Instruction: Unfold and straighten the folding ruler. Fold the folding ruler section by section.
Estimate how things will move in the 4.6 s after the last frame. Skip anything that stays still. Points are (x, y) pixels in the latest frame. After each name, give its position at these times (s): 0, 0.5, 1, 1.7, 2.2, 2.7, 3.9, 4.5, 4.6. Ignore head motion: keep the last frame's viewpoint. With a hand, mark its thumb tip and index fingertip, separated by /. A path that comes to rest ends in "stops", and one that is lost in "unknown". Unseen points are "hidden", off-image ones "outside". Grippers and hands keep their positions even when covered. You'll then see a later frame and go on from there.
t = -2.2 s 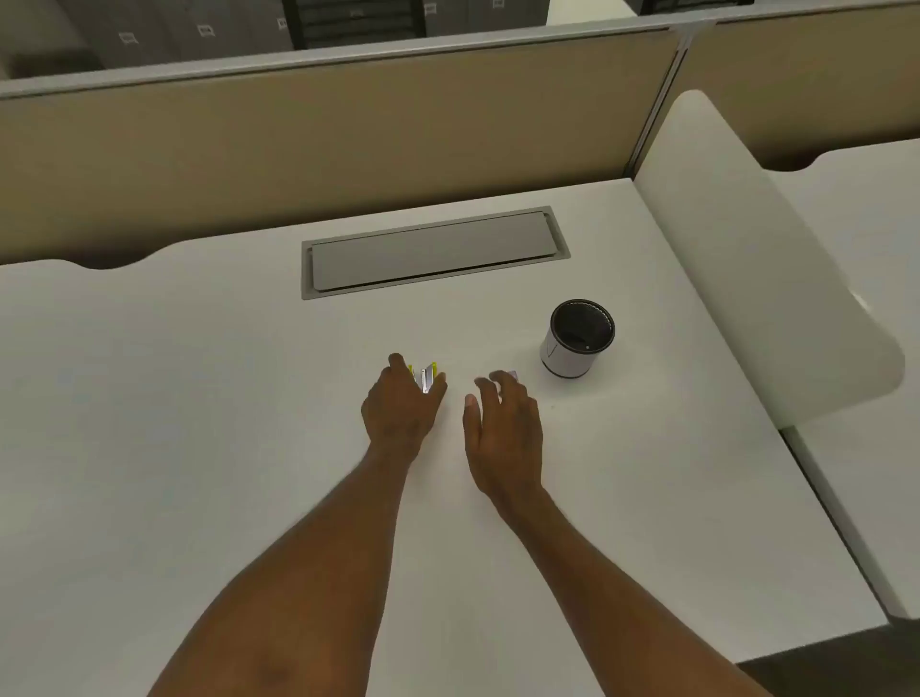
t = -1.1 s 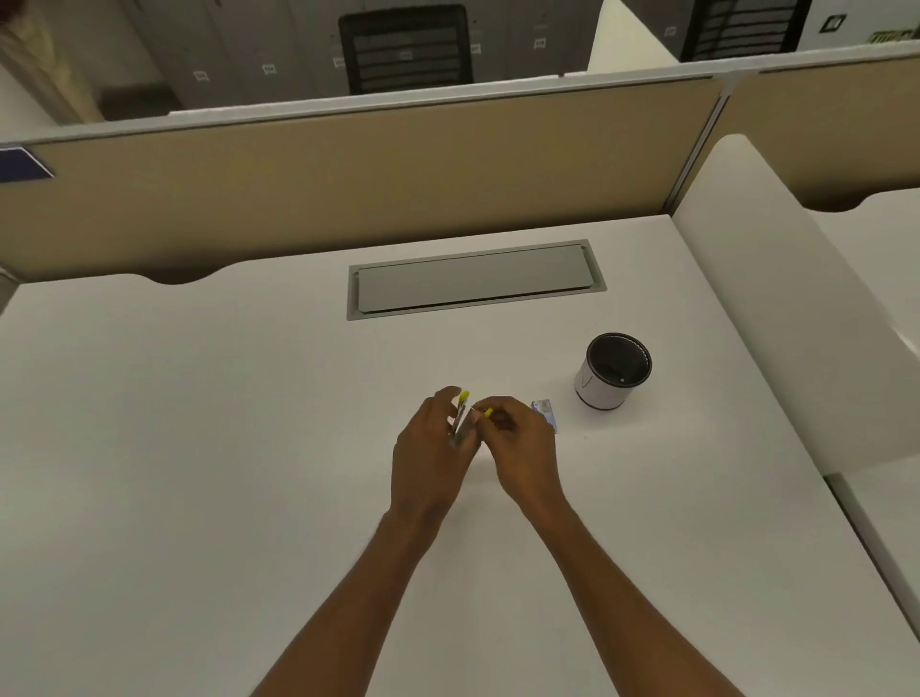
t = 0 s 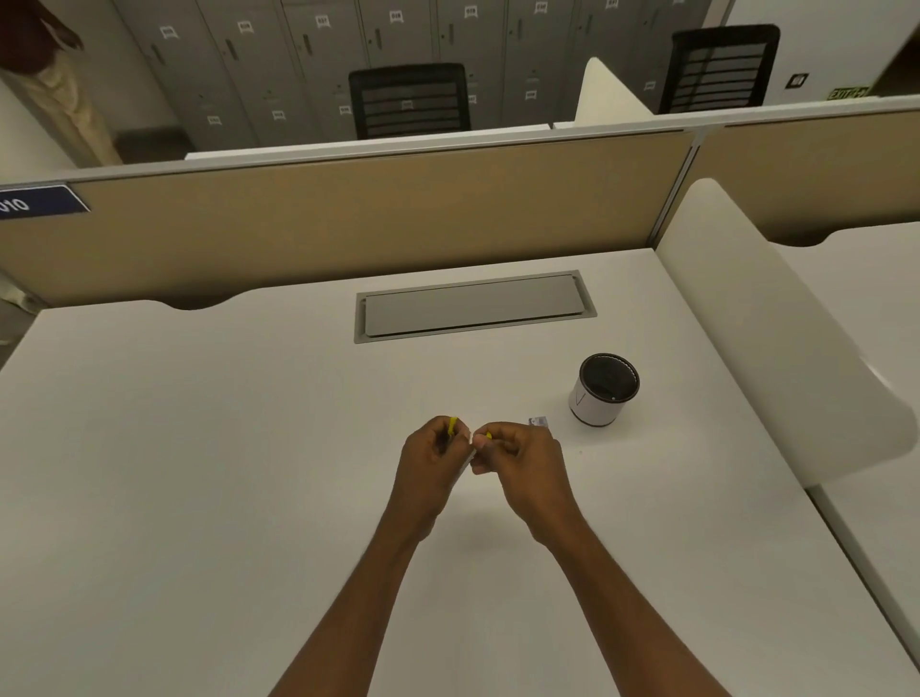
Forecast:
yellow-tipped metal folding tool (stapler): (466, 440) (439, 451) (459, 470) (478, 486) (469, 493) (465, 496) (466, 492) (472, 503) (475, 504)
left hand: (468, 430)/(462, 453) (404, 394)/(418, 391) (446, 401)/(467, 395) (475, 413)/(499, 409) (465, 419)/(488, 420) (455, 421)/(485, 418) (458, 418)/(485, 413) (466, 428)/(498, 432) (470, 428)/(500, 433)
right hand: (482, 435)/(470, 444) (463, 478)/(472, 469) (470, 466)/(475, 462) (478, 427)/(480, 409) (475, 427)/(471, 405) (469, 456)/(466, 452) (462, 475)/(461, 464) (485, 432)/(476, 415) (483, 432)/(479, 415)

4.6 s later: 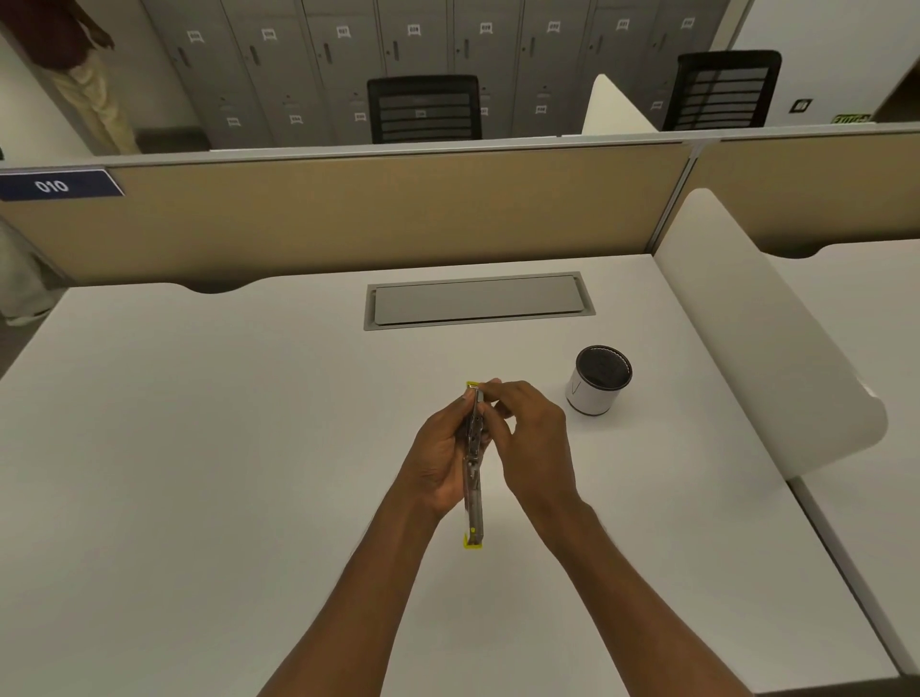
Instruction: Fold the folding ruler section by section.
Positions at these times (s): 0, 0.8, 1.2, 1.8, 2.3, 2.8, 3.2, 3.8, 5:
yellow-tipped metal folding tool (stapler): (474, 464) (472, 454) (475, 452) (476, 451) (481, 450) (483, 451) (483, 459) (491, 478) (493, 497)
left hand: (472, 398)/(500, 401) (466, 384)/(489, 380) (463, 384)/(489, 379) (469, 380)/(498, 375) (466, 386)/(498, 377) (470, 389)/(501, 379) (470, 394)/(503, 388) (480, 411)/(509, 405) (481, 427)/(509, 429)
right hand: (484, 399)/(480, 385) (477, 405)/(475, 419) (473, 431)/(472, 423) (479, 395)/(472, 418) (483, 398)/(470, 419) (485, 384)/(473, 415) (477, 399)/(474, 421) (482, 428)/(485, 432) (490, 446)/(501, 442)

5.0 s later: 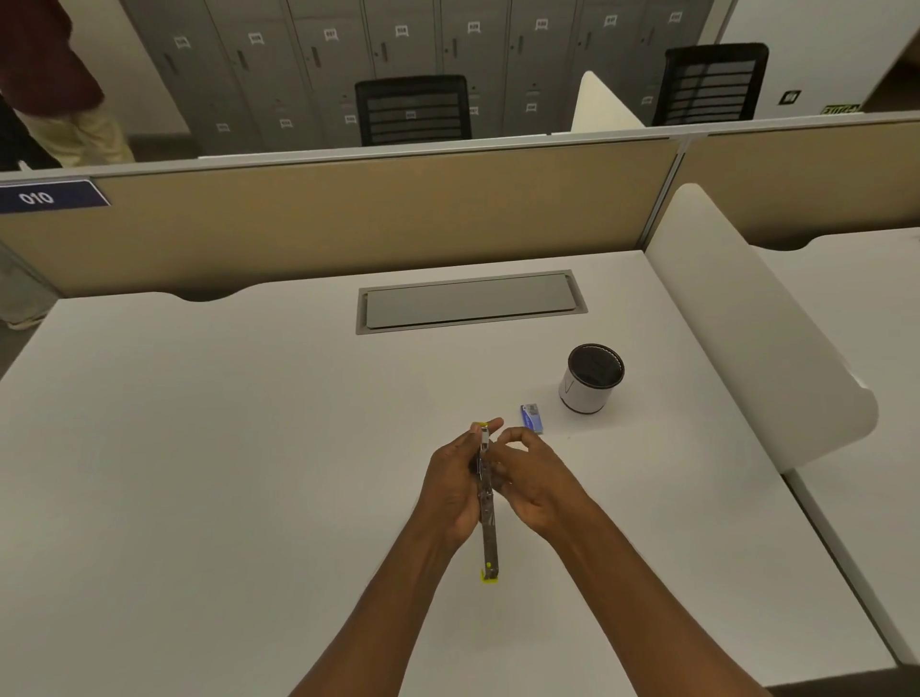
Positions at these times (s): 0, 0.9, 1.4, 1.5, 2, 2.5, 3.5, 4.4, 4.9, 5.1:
yellow-tipped metal folding tool (stapler): (486, 500) (479, 503) (476, 510) (476, 514) (481, 531) (476, 520) (466, 501) (466, 499) (459, 483) (463, 482)
left hand: (473, 430)/(501, 431) (478, 431)/(498, 446) (477, 437)/(496, 454) (478, 440)/(495, 459) (482, 458)/(496, 481) (476, 446)/(493, 466) (479, 424)/(490, 447) (477, 424)/(489, 453) (463, 406)/(484, 419) (469, 405)/(490, 416)
right hand: (481, 449)/(492, 444) (485, 450)/(481, 445) (484, 460)/(482, 466) (483, 464)/(484, 471) (482, 480)/(488, 485) (487, 471)/(483, 482) (484, 459)/(483, 453) (482, 451)/(480, 452) (463, 458)/(471, 441) (475, 440)/(471, 415)

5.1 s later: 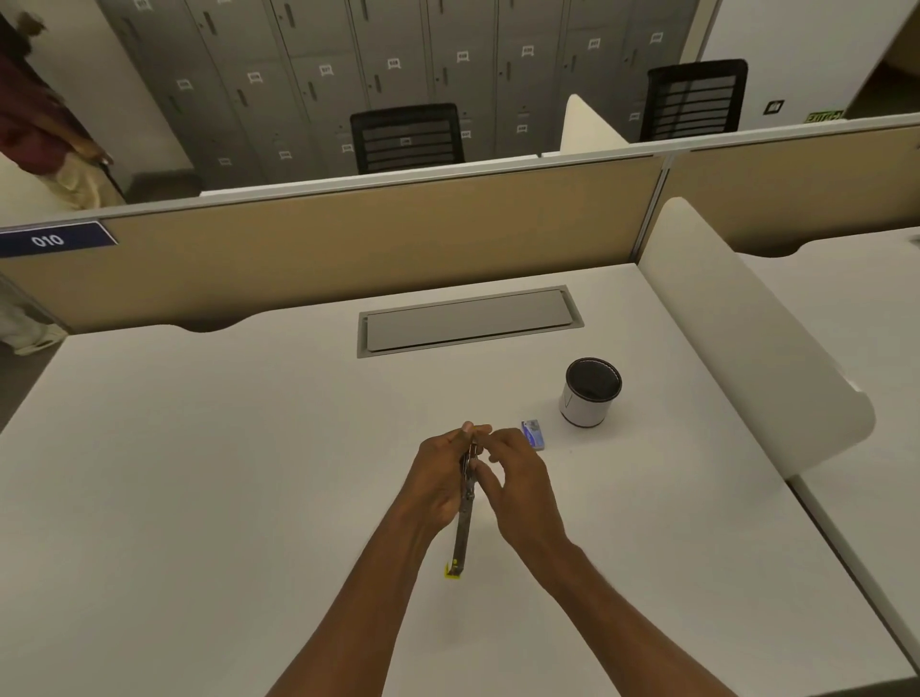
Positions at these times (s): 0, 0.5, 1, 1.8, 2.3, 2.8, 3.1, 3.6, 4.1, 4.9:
yellow-tipped metal folding tool (stapler): (466, 502) (467, 501) (467, 511) (462, 502) (458, 492) (463, 478) (465, 477) (465, 483) (468, 495) (467, 507)
left hand: (469, 424)/(490, 434) (474, 423)/(497, 441) (475, 435)/(496, 458) (462, 427)/(483, 435) (449, 417)/(471, 427) (460, 403)/(487, 408) (461, 403)/(490, 414) (461, 406)/(491, 414) (462, 417)/(493, 425) (465, 430)/(494, 444)
right hand: (475, 459)/(470, 434) (476, 459)/(475, 456) (476, 467)/(478, 471) (473, 462)/(473, 464) (460, 471)/(463, 468) (478, 428)/(486, 432) (475, 418)/(471, 405) (472, 445)/(470, 432) (474, 445)/(471, 437) (484, 443)/(476, 436)

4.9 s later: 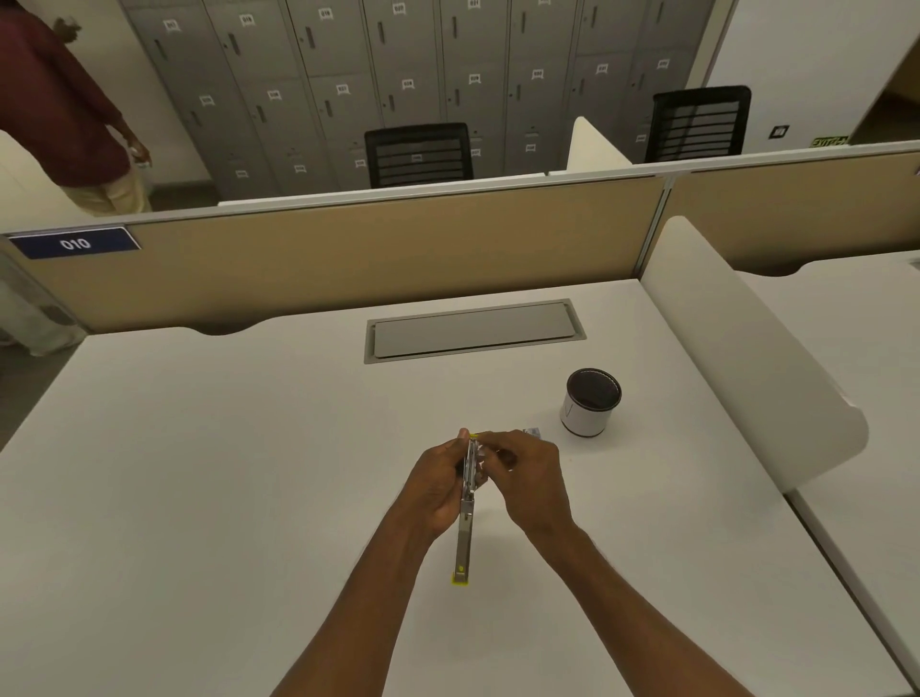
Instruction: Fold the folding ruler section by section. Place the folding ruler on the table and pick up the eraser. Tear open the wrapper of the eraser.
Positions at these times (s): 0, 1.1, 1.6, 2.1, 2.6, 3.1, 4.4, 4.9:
yellow-tipped metal folding tool (stapler): (467, 507) (483, 494) (480, 484) (469, 478) (454, 491) (472, 504) (469, 514) (469, 514)
small blue eraser-sized pack: (532, 433) (532, 433) (532, 433) (532, 433) (532, 433) (532, 433) (506, 436) (502, 430)
left hand: (467, 433)/(495, 447) (486, 422)/(509, 432) (485, 414)/(507, 424) (466, 410)/(488, 417) (442, 431)/(465, 433) (459, 449)/(462, 456) (455, 419)/(454, 432) (502, 428)/(499, 407)
right hand: (485, 446)/(478, 439) (591, 386)/(588, 379) (581, 400)/(588, 381) (584, 395)/(587, 384) (463, 468)/(471, 473) (473, 516)/(474, 505) (517, 454)/(509, 427) (512, 444)/(511, 419)

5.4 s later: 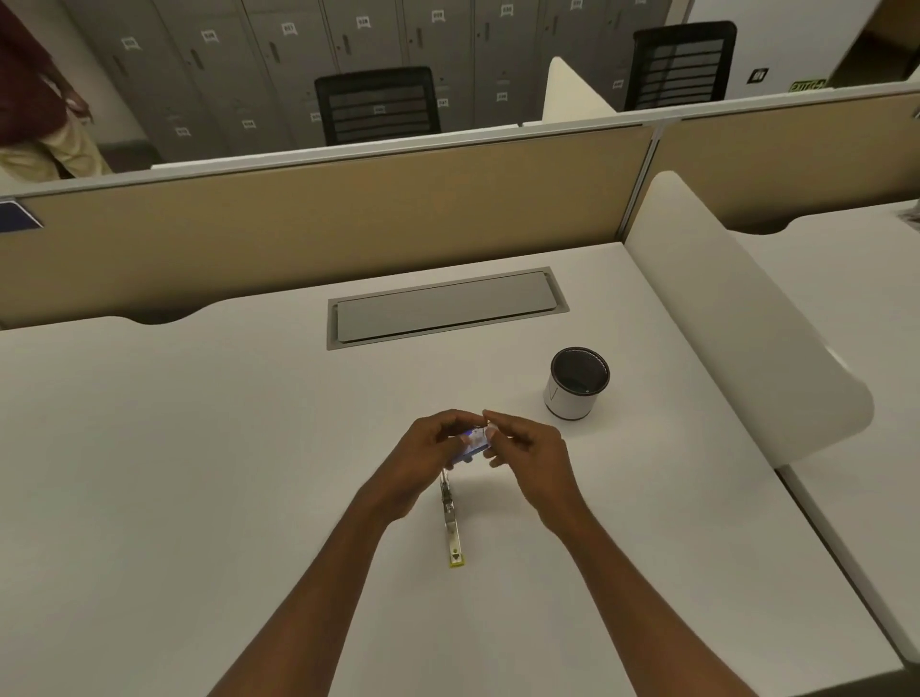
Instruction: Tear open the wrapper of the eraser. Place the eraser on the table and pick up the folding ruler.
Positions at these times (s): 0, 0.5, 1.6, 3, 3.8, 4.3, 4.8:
yellow-tipped metal folding tool (stapler): (448, 506) (448, 506) (448, 506) (448, 506) (448, 506) (448, 506) (446, 480)
small blue eraser-sized pack: (474, 441) (469, 446) (471, 447) (486, 460) (527, 442) stops
left hand: (468, 432)/(483, 420) (481, 459)/(484, 427) (485, 451)/(482, 426) (505, 468)/(504, 439) (473, 439)/(480, 433) (412, 456)/(410, 471) (451, 484)/(440, 488)
right hand: (493, 427)/(490, 408) (504, 434)/(500, 423) (494, 432)/(509, 430) (505, 459)/(506, 458) (529, 445)/(535, 451) (536, 456)/(538, 464) (501, 472)/(500, 467)

